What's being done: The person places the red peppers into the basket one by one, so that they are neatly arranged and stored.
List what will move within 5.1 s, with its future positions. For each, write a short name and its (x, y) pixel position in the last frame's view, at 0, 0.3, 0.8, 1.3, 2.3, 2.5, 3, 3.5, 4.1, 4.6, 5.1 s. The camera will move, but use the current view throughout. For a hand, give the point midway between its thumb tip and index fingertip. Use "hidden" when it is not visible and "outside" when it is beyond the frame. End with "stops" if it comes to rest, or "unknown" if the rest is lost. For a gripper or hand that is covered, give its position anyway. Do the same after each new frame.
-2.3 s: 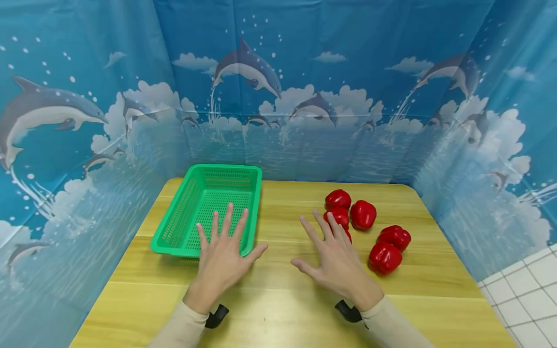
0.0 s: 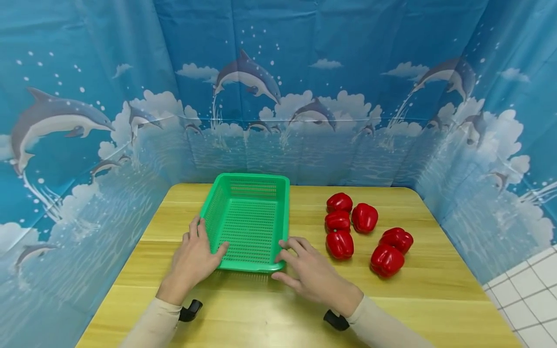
green plastic basket: (247, 221) (254, 223) (264, 225) (273, 227) stops
red bell pepper: (339, 244) (339, 244) (339, 244) (339, 244) (339, 244) (339, 244) (337, 243) (337, 242) (338, 242) (338, 244) (335, 222)
left hand: (223, 231) (231, 230) (241, 230) (249, 228) stops
right hand: (283, 270) (292, 271) (306, 275) (318, 278) (339, 255) (343, 246) (340, 241) (341, 240) (344, 241) (347, 242) (344, 218)

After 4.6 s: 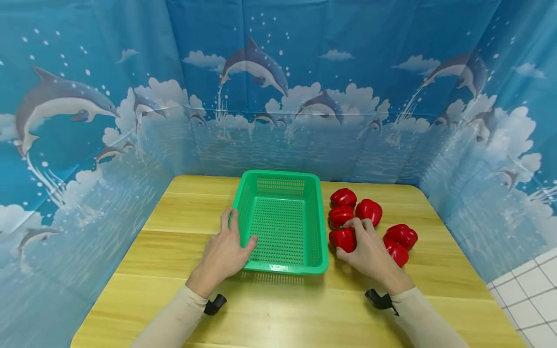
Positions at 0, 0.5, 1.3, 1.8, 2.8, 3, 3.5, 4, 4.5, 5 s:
red bell pepper: (344, 239) (341, 216) (306, 190) (285, 184) (263, 188) (263, 189) (262, 193) stops
right hand: (351, 238) (349, 213) (312, 184) (293, 179) (270, 188) (269, 190) (268, 193) (268, 194) (269, 191) (276, 187)

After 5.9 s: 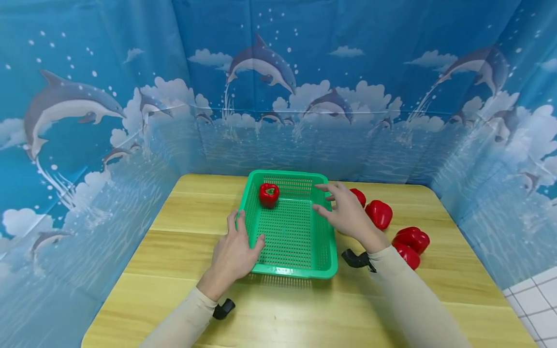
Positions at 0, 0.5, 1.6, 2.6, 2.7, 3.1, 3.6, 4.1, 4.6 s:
red bell pepper: (406, 257) (406, 257) (398, 260) (376, 259) (376, 258) (374, 258) (372, 253) (369, 244) (360, 237)
right hand: (323, 197) (359, 214) (405, 252) (385, 259) (384, 259) (382, 259) (380, 255) (377, 245) (369, 236)

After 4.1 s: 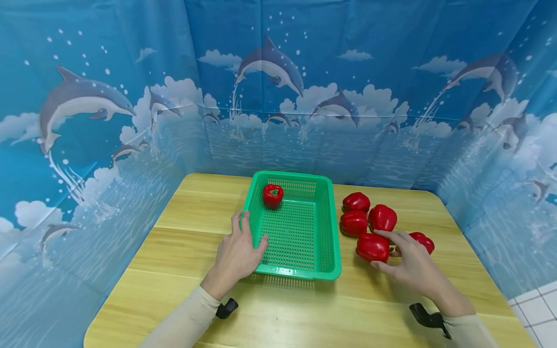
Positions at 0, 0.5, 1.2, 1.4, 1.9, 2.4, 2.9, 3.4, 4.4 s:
red bell pepper: (373, 247) (365, 240) (353, 223) (349, 219) (332, 207) (313, 198) (304, 190) (298, 185) (292, 188)
right hand: (381, 249) (373, 239) (364, 223) (359, 218) (339, 205) (319, 196) (309, 187) (302, 182) (297, 185)

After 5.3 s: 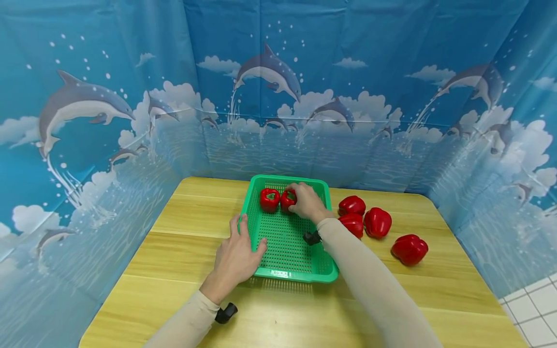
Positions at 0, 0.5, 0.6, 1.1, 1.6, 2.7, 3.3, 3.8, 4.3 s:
right hand: (295, 199) (297, 198) (297, 198) (299, 196) (304, 196) (321, 203) (335, 208) (348, 211) (352, 217)

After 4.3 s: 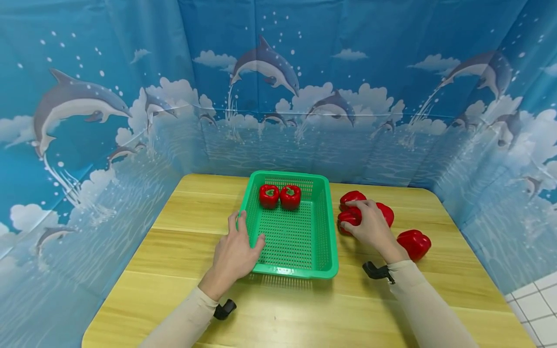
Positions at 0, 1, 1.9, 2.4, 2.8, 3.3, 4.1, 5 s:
red bell pepper: (350, 221) (350, 221) (349, 222) (349, 222) (350, 222) (350, 217) (347, 202) (326, 188)
right hand: (353, 214) (355, 217) (355, 218) (356, 219) (357, 219) (358, 214) (355, 197) (333, 183)

